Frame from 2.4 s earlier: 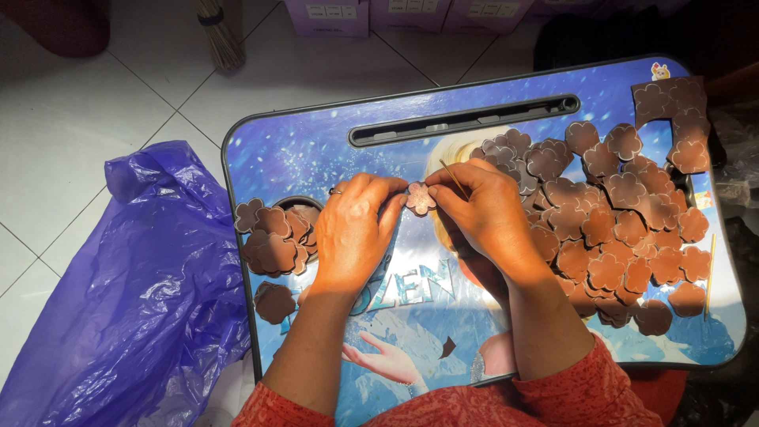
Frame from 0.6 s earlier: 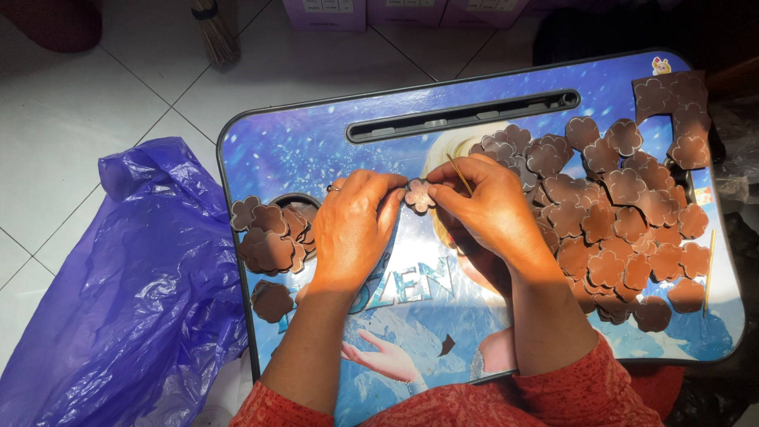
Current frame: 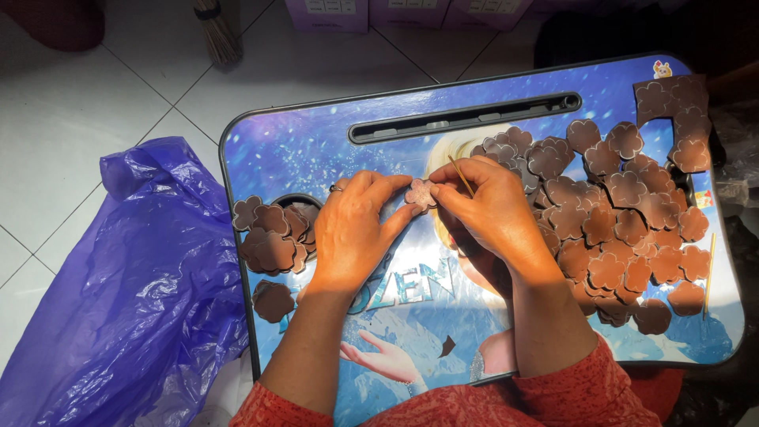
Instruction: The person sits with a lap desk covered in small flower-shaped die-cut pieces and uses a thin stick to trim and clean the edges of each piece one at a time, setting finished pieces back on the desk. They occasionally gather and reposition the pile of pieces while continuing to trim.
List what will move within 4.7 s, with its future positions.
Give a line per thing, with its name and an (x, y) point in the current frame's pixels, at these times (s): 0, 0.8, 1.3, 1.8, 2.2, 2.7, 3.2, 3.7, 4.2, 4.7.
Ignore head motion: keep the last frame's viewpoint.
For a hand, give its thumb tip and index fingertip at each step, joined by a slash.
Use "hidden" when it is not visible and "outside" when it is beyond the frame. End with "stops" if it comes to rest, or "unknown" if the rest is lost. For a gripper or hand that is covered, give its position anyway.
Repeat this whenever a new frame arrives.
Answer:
thin wooden stick: (463, 177) (461, 176) (457, 180) (461, 177) (463, 176) (457, 180) (460, 177) (479, 177) (450, 204) (435, 207)
left hand: (417, 208)/(408, 182) (419, 212)/(407, 183) (419, 214)/(410, 168) (419, 213)/(410, 186) (418, 216)/(411, 187) (408, 203)/(412, 188) (418, 231)/(419, 192) (442, 247)/(418, 192) (415, 259)/(412, 235) (416, 270)/(411, 258)
right hand: (435, 186)/(434, 180) (436, 188)/(434, 186) (438, 193)/(436, 183) (437, 192)/(434, 182) (439, 192)/(434, 184) (440, 193)/(436, 182) (446, 182)/(442, 181) (477, 180)/(465, 173) (433, 202)/(429, 198) (418, 202)/(417, 199)

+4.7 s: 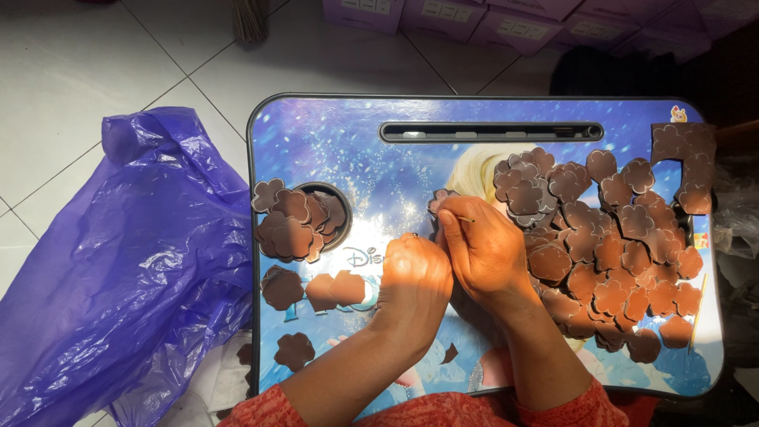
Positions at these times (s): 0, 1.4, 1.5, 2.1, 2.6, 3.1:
thin wooden stick: (460, 217) (471, 203) (471, 202) (475, 199) (486, 198) (483, 198)
left hand: (423, 276)/(420, 264) (426, 260)/(433, 208) (427, 260)/(433, 208) (429, 261)/(436, 203) (455, 259)/(437, 201) (456, 254)/(440, 201)
right hand: (444, 210)/(443, 207) (460, 198)/(458, 199) (460, 197)/(458, 198) (462, 193)/(461, 192) (474, 193)/(471, 193) (472, 193)/(470, 192)

